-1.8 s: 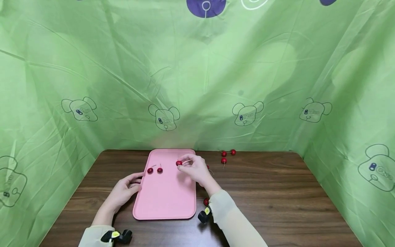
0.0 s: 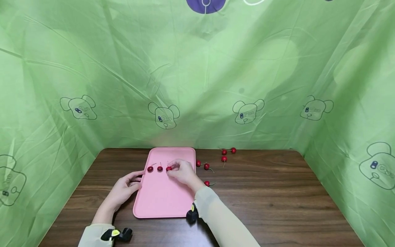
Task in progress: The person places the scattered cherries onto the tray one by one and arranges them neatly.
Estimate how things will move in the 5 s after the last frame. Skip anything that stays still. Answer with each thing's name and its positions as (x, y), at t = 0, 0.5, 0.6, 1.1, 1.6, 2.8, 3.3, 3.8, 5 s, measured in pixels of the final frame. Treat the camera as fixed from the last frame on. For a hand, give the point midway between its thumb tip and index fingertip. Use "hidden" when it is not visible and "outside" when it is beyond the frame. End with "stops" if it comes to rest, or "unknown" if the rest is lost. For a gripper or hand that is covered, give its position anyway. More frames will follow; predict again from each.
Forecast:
right hand: (166, 171) (165, 171) (165, 171) (167, 171) (168, 170) (171, 168) (186, 160) (202, 168) (206, 203)

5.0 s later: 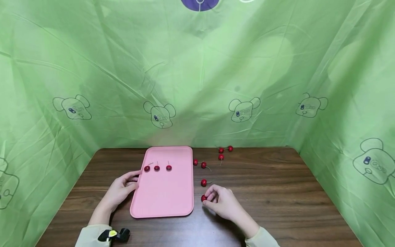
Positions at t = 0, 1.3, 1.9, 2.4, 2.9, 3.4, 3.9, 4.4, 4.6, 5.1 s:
red cherry: (204, 198) (204, 197) (204, 197) (205, 197) (205, 197) (206, 195) (205, 190) (195, 176) (191, 170) (182, 164)
right hand: (203, 202) (202, 199) (203, 200) (203, 200) (203, 200) (204, 199) (203, 193) (193, 179) (188, 173) (180, 167)

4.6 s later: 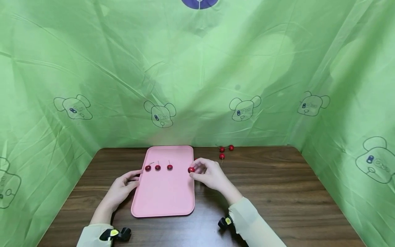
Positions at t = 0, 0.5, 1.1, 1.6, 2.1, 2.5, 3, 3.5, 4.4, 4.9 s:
red cherry: (191, 169) (183, 164) (182, 164) (182, 165) stops
right hand: (189, 173) (181, 166) (179, 166) (180, 167) (179, 169) (179, 168) (189, 168) (201, 169) (207, 182) (207, 186)

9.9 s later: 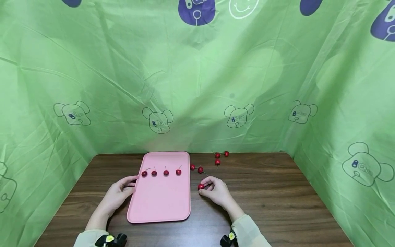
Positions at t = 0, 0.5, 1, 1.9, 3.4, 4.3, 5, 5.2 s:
red cherry: (201, 187) (198, 180) (177, 174) (149, 182) (141, 187) stops
right hand: (199, 190) (196, 183) (175, 176) (146, 184) (138, 190) (164, 174) (198, 168) (198, 173)

